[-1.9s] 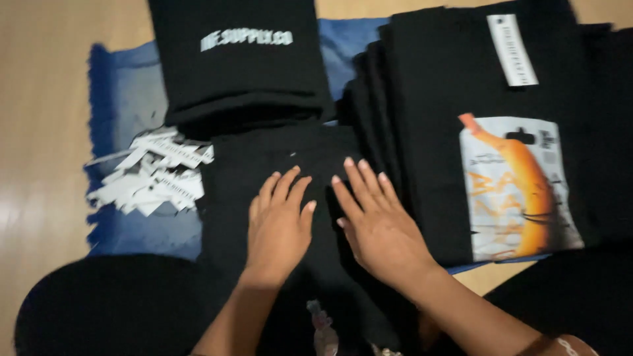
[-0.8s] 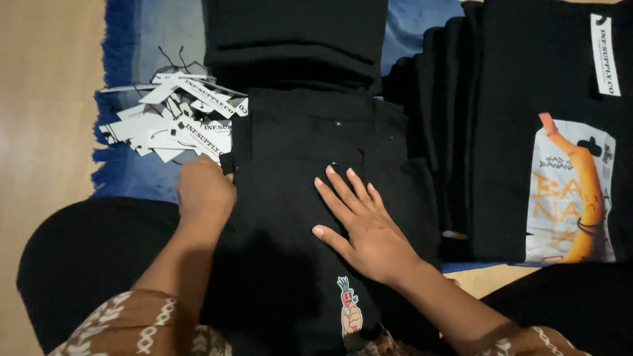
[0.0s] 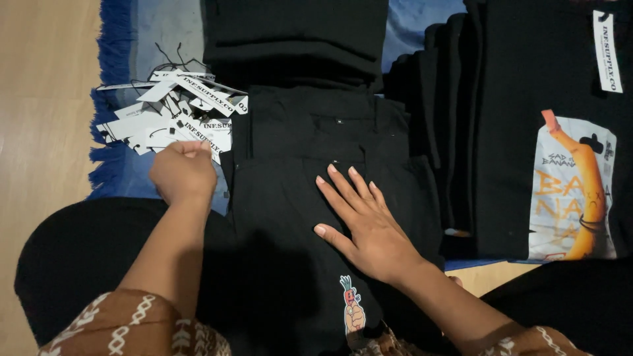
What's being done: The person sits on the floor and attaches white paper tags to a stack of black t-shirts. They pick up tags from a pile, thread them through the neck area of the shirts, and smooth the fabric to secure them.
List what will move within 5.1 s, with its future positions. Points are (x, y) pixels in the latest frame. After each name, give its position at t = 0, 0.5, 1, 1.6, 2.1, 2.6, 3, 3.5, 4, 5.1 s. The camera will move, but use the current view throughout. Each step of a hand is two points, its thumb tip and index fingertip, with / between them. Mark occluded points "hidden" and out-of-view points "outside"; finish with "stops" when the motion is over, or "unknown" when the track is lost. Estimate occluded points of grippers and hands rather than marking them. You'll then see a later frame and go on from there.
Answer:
white paper tag with black string: (220, 189) hidden hidden hidden (276, 143) (206, 117) (222, 181) stops
left hand: (204, 149)/(199, 153) (301, 159)/(304, 160) (330, 196)/(328, 199) (334, 196)/(324, 198) (334, 199)/(302, 196) (318, 168)/(278, 177) (349, 193)/(347, 165) (349, 193)/(346, 189) (341, 175)/(335, 177) (319, 157)/(316, 162)
right hand: (319, 229)/(318, 180) (320, 230)/(320, 180) (330, 205)/(324, 186) (346, 194)/(337, 198) (364, 193)/(357, 206) (361, 194)/(353, 208) (353, 192)/(341, 195) (357, 193)/(343, 199) (340, 195)/(350, 169) (354, 189)/(349, 157)

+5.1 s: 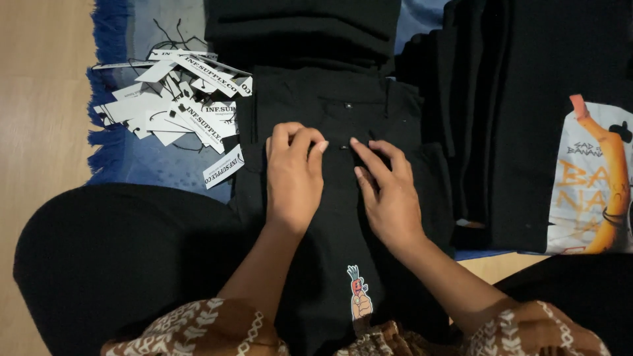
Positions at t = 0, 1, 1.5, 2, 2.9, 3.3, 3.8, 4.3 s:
left hand: (324, 139)/(322, 144) (342, 147)/(338, 144) (338, 144)/(333, 143) (337, 145)/(334, 139) (327, 151)/(339, 137) (328, 146)/(337, 129) (327, 148)/(338, 136) (327, 149)/(339, 136)
right hand: (360, 172)/(355, 139) (341, 151)/(345, 145) (347, 157)/(352, 149) stops

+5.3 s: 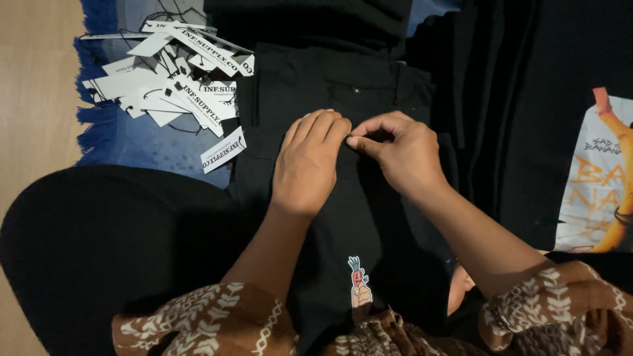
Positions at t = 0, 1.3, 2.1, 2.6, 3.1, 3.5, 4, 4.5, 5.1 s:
left hand: (332, 136)/(347, 130) (341, 130)/(347, 127) (339, 132)/(347, 127) (342, 130)/(349, 127) (345, 123)/(357, 121) (345, 119)/(358, 123) (348, 131)/(346, 134) (340, 135)/(344, 132) (341, 131)/(344, 125)

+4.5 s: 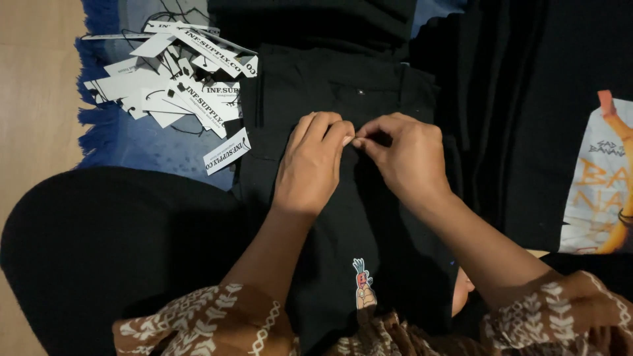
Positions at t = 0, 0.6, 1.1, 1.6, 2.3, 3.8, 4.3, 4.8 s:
left hand: (346, 134)/(350, 131) (347, 130)/(349, 124) (354, 133)/(350, 131) (357, 143)/(356, 136) (356, 129)/(352, 131) (354, 139)/(355, 138) stops

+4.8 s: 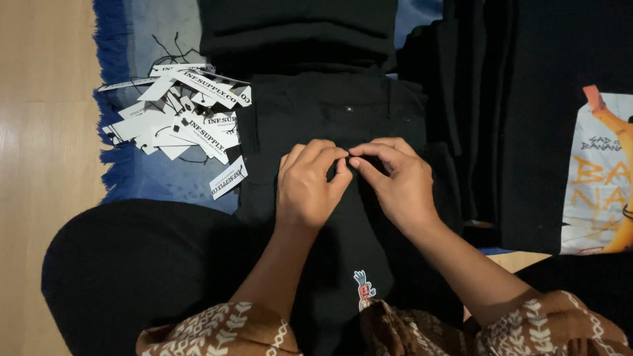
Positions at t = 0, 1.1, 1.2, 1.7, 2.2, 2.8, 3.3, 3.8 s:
white paper tag with black string: (228, 177) (277, 150) (293, 152) (324, 168) (340, 185) (349, 193) (350, 186) (347, 181)
left hand: (344, 160)/(345, 157) (346, 159)/(344, 160) (345, 160)/(345, 162) (338, 170)/(324, 120) (327, 178)/(329, 151) (339, 190)/(343, 166) (378, 223)/(358, 161) (368, 193)/(350, 157)
right hand: (353, 162)/(354, 153) (440, 118)/(438, 118) (461, 109)/(459, 111) (419, 141)/(416, 142) (374, 181)/(376, 171) (380, 162)/(380, 155) (385, 178)/(376, 169) (372, 195)/(364, 174)

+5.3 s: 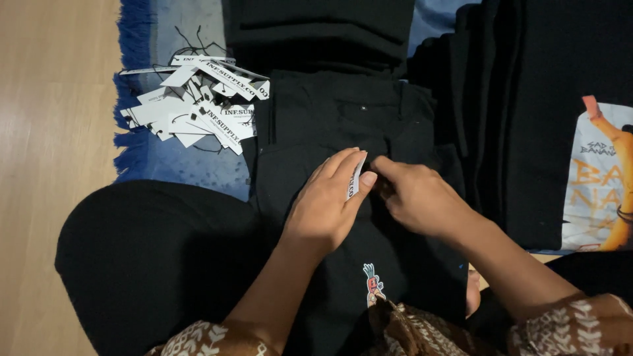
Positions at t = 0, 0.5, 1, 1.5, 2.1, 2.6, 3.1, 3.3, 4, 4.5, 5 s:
right hand: (391, 200)/(378, 186) (365, 199)/(379, 205) (362, 208)/(378, 207) (356, 205)/(369, 208) (348, 209)/(366, 216) (353, 206)/(371, 208) (364, 207)/(381, 167) (354, 211)/(383, 160) (360, 208)/(364, 174) (358, 210)/(360, 196) (363, 216)/(360, 202)

